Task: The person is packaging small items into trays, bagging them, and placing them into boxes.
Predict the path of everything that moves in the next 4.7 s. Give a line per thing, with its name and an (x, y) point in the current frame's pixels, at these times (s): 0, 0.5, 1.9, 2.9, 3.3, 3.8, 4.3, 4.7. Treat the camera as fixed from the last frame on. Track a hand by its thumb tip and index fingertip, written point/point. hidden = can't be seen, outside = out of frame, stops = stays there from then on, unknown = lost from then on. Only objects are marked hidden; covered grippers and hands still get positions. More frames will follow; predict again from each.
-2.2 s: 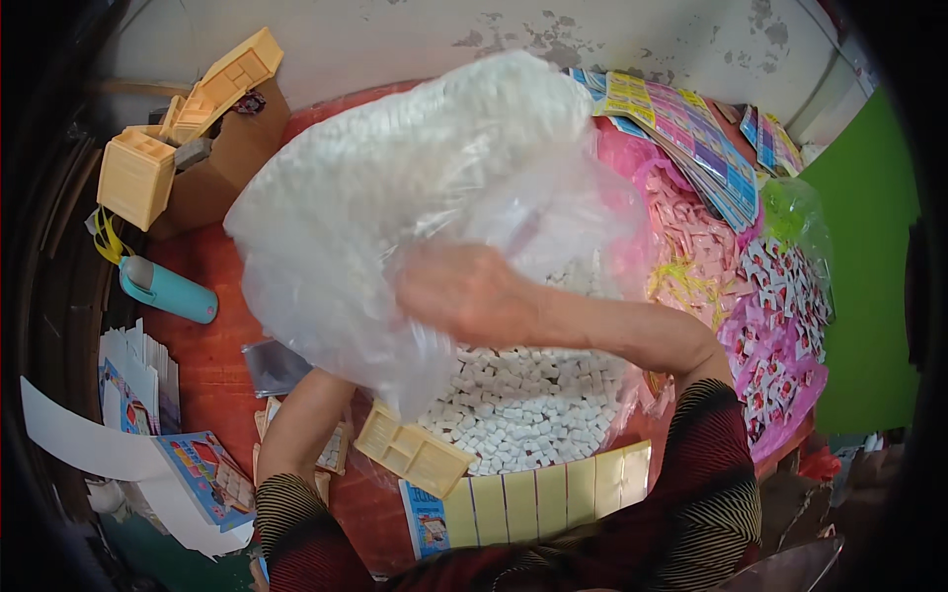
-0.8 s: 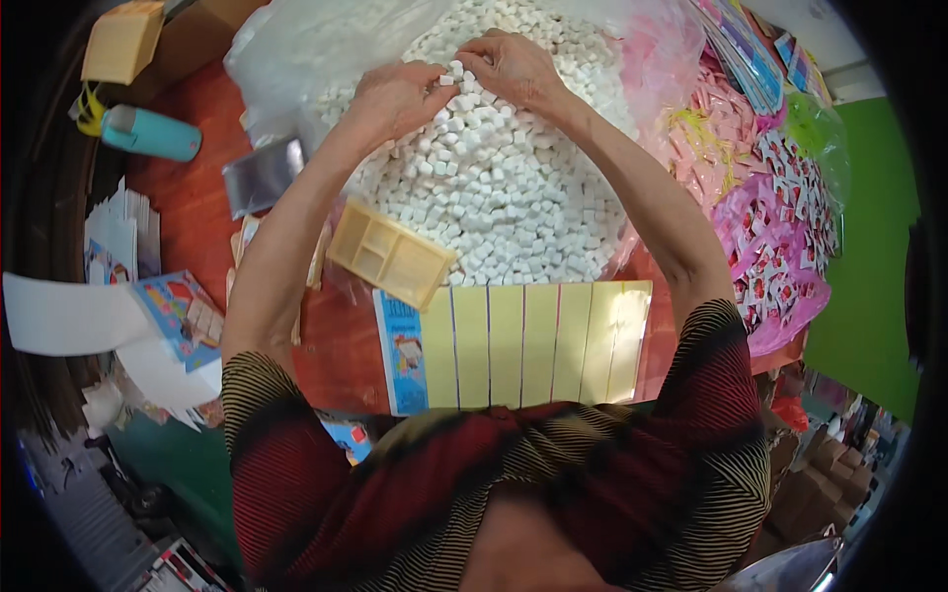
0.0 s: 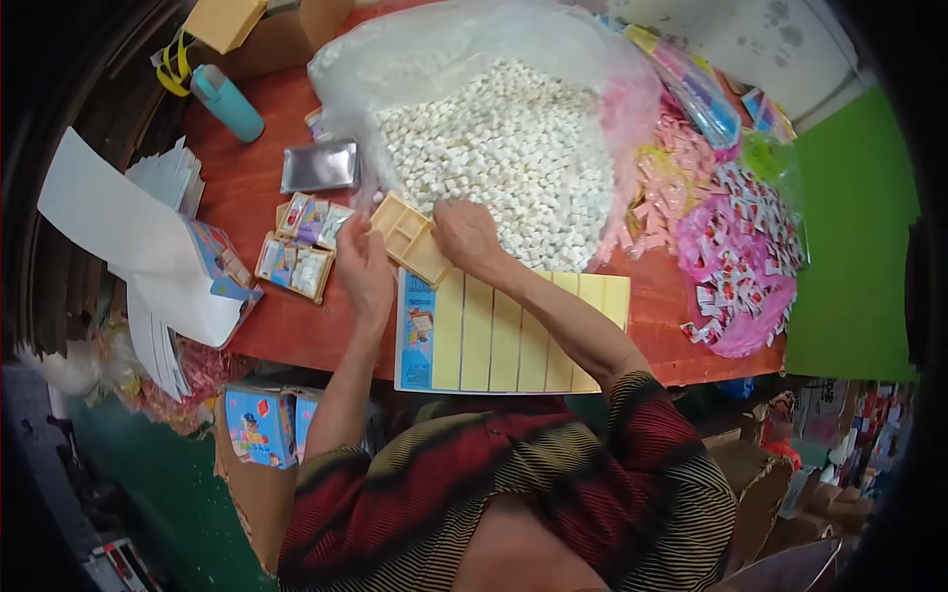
yellow compartment tray: (413, 238) (420, 212) (480, 191) (470, 224) (450, 220) (443, 212) (441, 218) (441, 222)
handful of white candies: hidden hidden hidden hidden (517, 153) (497, 188) (475, 229) (473, 235)
left hand: (380, 230)/(365, 213) (410, 208)/(413, 192) (438, 173)/(493, 167) (467, 207)/(473, 199) (445, 203)/(443, 197) (447, 193)/(450, 189) (441, 214)/(428, 199) (432, 227)/(420, 211)
right hand: (443, 226)/(449, 222) (462, 202)/(463, 200) (489, 227)/(492, 236) (510, 201)/(511, 185) (510, 164)/(508, 151) (473, 202)/(474, 192) (491, 171)/(486, 155) (441, 141)/(440, 133)

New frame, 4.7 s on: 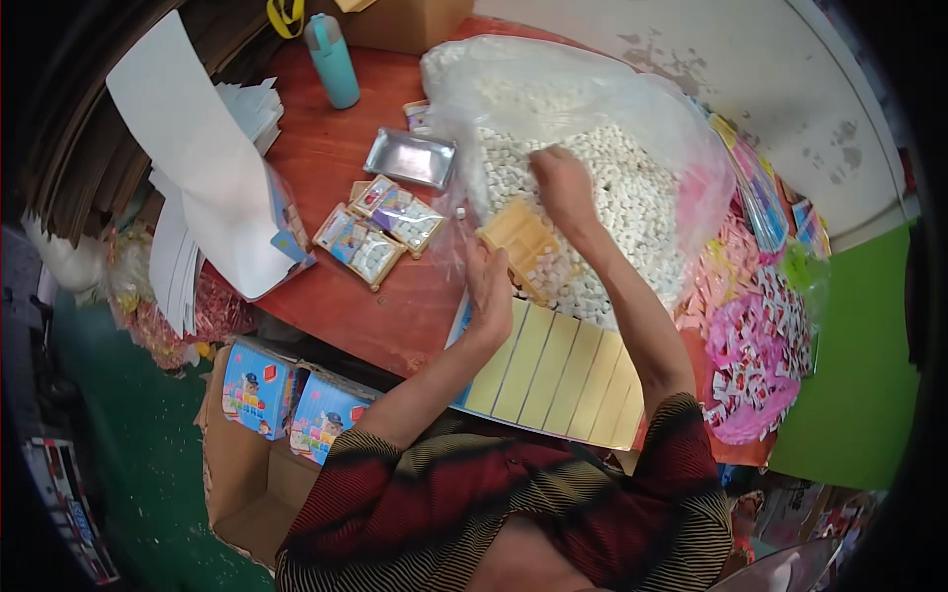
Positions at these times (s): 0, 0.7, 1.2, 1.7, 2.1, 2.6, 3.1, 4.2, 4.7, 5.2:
large clear plastic bag of white candies: (575, 170) (568, 166) (570, 167) (573, 165) (567, 159) (554, 160) (554, 160) (562, 163) (561, 155) (569, 163)
stack of clear plastic lids: (410, 157) (410, 157) (410, 157) (410, 157) (406, 144) (414, 144) (575, 180) (586, 189) stops
packed candy tray with purple label: (419, 117) (419, 117) (419, 117) (419, 117) (419, 117) (419, 117) (419, 117) (421, 131) (432, 137) (425, 148)
left hand: (505, 251)/(496, 232) (427, 198)/(434, 197) (425, 198)/(434, 200) (426, 171)/(438, 182) (437, 174)/(445, 174) (450, 172)/(456, 171) (393, 135)/(394, 142) (404, 131)/(386, 138) (439, 135)/(432, 114) (423, 147)/(398, 134)
right hand: (536, 174)/(536, 166) (437, 180)/(439, 176) (443, 190)/(445, 182) (452, 176)/(451, 167) (437, 172)/(428, 124) (459, 172)/(443, 116) (598, 223)/(609, 165) (464, 226)/(464, 223) (504, 219)/(504, 212) (460, 182)/(458, 175)

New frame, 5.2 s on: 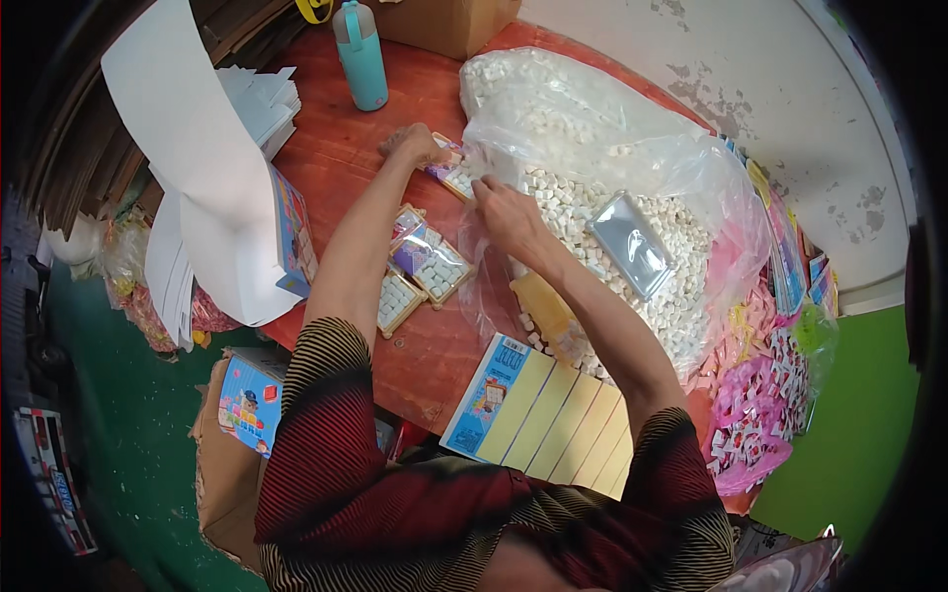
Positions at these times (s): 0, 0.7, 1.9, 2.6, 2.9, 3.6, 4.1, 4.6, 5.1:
packed candy tray with blue label: (393, 297) (393, 297) (370, 286) (380, 322) (373, 330) (380, 309) (392, 280) (411, 282) (411, 282)
packed candy tray with purple label: (455, 167) (437, 155) (423, 263) (387, 309) (377, 319) (390, 292) (387, 263) (423, 253) (455, 262)
packed candy tray with purple label: (430, 258) (430, 258) hidden (384, 317) (377, 327) (387, 302) (395, 276) (427, 284) (427, 284)
open blue display box with white lid: (237, 234) (237, 234) (237, 234) (237, 234) (237, 234) (241, 236) (260, 231) stops
left hand: (450, 161)/(423, 142) (434, 133)/(428, 140) (378, 271)/(347, 264) (362, 292)/(376, 279) (369, 295)/(373, 282) (389, 259)/(388, 252) (378, 221)/(382, 221) (398, 222)/(333, 218) (511, 295)/(482, 270)
right hand: (490, 210)/(488, 202) (482, 205)/(477, 176) (436, 272)/(445, 244) (403, 308)/(406, 278) (418, 231)/(434, 206) (408, 223)/(413, 228) (421, 266)/(425, 270) (592, 317)/(600, 309) (585, 286)/(586, 290)

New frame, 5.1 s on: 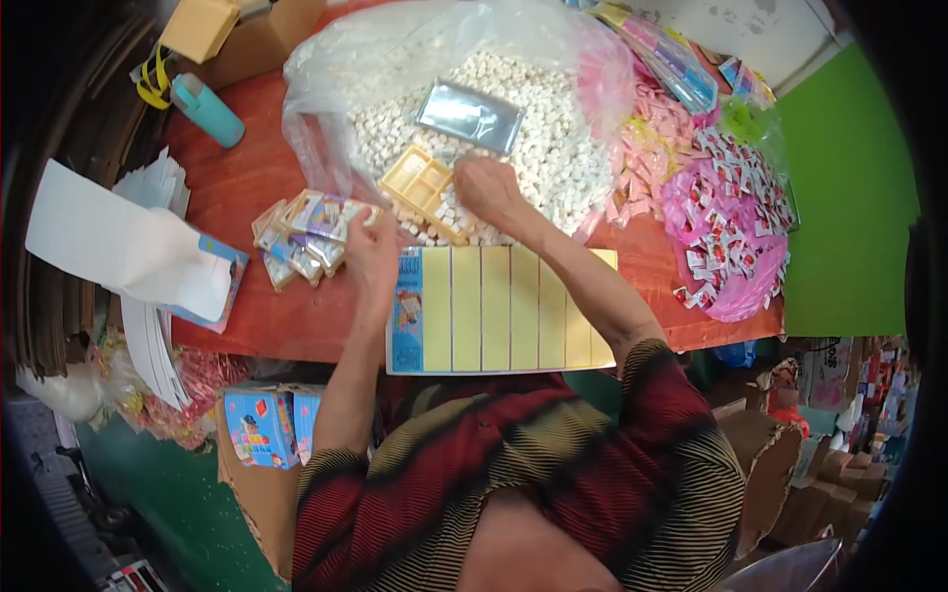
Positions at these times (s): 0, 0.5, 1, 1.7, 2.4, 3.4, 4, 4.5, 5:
yellow compartment tray: (430, 194) (446, 183) (427, 196) (433, 201) (447, 213) hidden (470, 225) (495, 228) (510, 236)
handful of white candies: (455, 213) (468, 202) (448, 210) (453, 218) (464, 234) hidden (489, 250) (507, 253) (516, 263)
small red strawberry sachet: hidden hidden hidden hidden hidden hidden (605, 176) (641, 173) (502, 190)
left hand: (388, 216)/(361, 210) (440, 178)/(447, 172) (419, 195)/(426, 185) (422, 201)/(430, 189) (432, 209)/(450, 203) unknown
right hand: (465, 178)/(472, 183) (485, 165)/(486, 168) (482, 135)/(481, 134) (486, 134)/(488, 136) (673, 219)/(670, 211) (632, 226)/(627, 210) (610, 187)/(613, 191) (626, 190)/(627, 192) (518, 192)/(518, 181)

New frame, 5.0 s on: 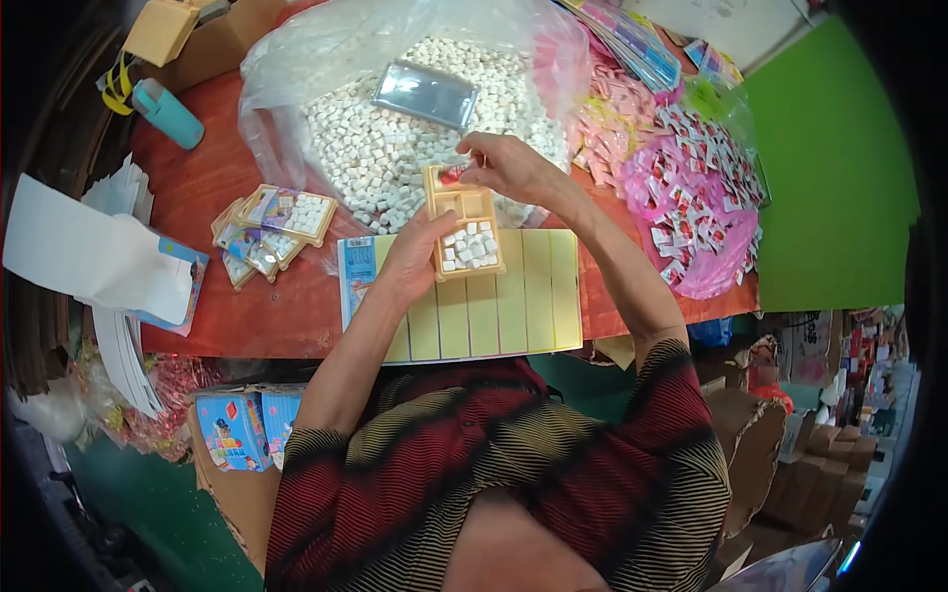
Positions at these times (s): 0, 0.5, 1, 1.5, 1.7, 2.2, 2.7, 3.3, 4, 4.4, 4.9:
yellow compartment tray: (462, 221) (452, 217) (447, 217) (413, 216) (402, 218) (400, 218) (395, 200) (408, 196) (417, 242) (387, 269) (317, 299)
handful of white candies: (468, 247) (458, 244) (453, 244) (422, 240) (411, 244) (410, 243) (410, 220) (422, 214) (427, 270) (399, 294) (335, 321)
single clear plastic lid: hidden hidden hidden hidden hidden (432, 90) (422, 130) (407, 193) (417, 241) (389, 268) (319, 296)
small red strawberry sachet: (453, 175) (439, 179) (435, 181) (401, 179) (390, 182) (389, 182) (375, 167) (387, 162) (402, 204) (370, 239) (287, 274)
left hand: (460, 214)/(468, 197) (445, 212)/(452, 193) (441, 214)/(451, 194) (404, 212)/(414, 195) (395, 216)/(405, 196) (392, 217)/(401, 198) (379, 194)/(391, 177) (368, 185)/(404, 170) (423, 238)/(423, 220) (388, 262)/(396, 248) (309, 298)/(321, 278)
right hand: (470, 176)/(470, 165) (462, 176)/(456, 163) (453, 171)/(448, 161) (445, 123)/(445, 118) (442, 120)/(444, 119) (447, 113)/(451, 112) (478, 53)/(484, 59) (453, 186)/(458, 196) (435, 225)/(424, 228) (518, 237)/(518, 230) (389, 281)/(388, 258)

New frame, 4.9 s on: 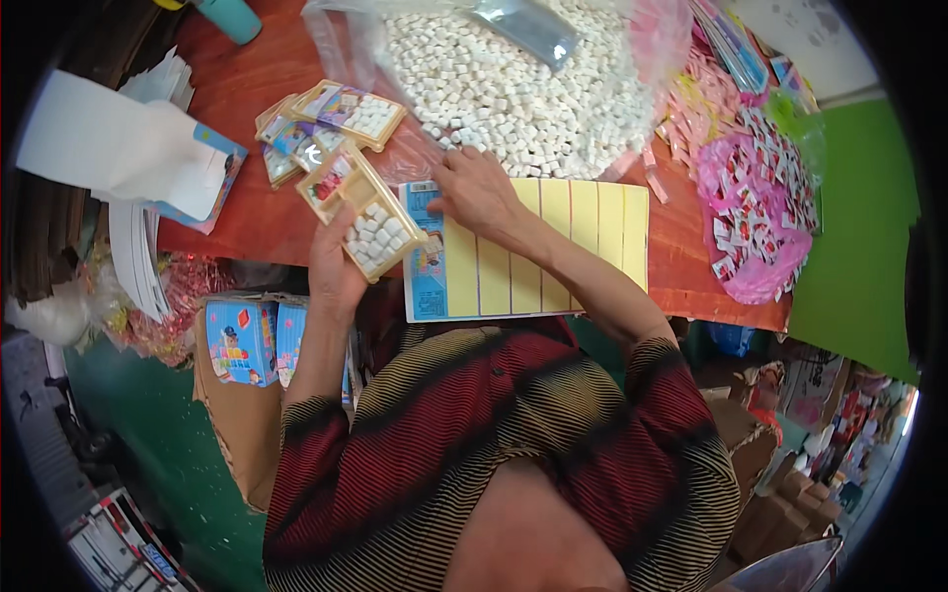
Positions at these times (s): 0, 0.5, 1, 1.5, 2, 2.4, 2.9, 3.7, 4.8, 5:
yellow compartment tray: (360, 210) (366, 213) (357, 206) (433, 168) (429, 175) (454, 182) (454, 183) (470, 176) (445, 150) (454, 153)
handful of white candies: (376, 237) (386, 235) (378, 227) (452, 194) (444, 200) (475, 211) (473, 207) (484, 207) (455, 187) hidden
single clear plastic lid: (363, 207) (367, 211) (358, 204) (432, 167) (429, 174) (454, 180) (454, 181) (470, 174) (444, 148) (454, 154)
small red strawberry sachet: (332, 179) (338, 184) (327, 177) (409, 135) (417, 139) (429, 149) (429, 148) (451, 134) (436, 121) (450, 147)
blue sticker label strip: (425, 255) (425, 255) (425, 255) (429, 306) (521, 327) (451, 177) (448, 169) (467, 162) (455, 149) (453, 172)
left hand: (352, 208)/(368, 189) (355, 206)/(366, 187) (348, 201)/(357, 184) (430, 167)/(435, 148) (441, 172)/(442, 153) (443, 171)/(453, 155) (451, 175)/(459, 160) (444, 163)/(469, 153) (436, 171)/(442, 153) (441, 183)/(447, 161)
right hand: (441, 205)/(445, 181) (448, 213)/(442, 191) (443, 217)/(436, 197) (464, 281)/(445, 265) (594, 279)/(618, 243) (522, 116)/(523, 104) (510, 141)/(527, 124) (498, 162)/(486, 168) (528, 166)/(546, 136) (474, 185)/(469, 158)

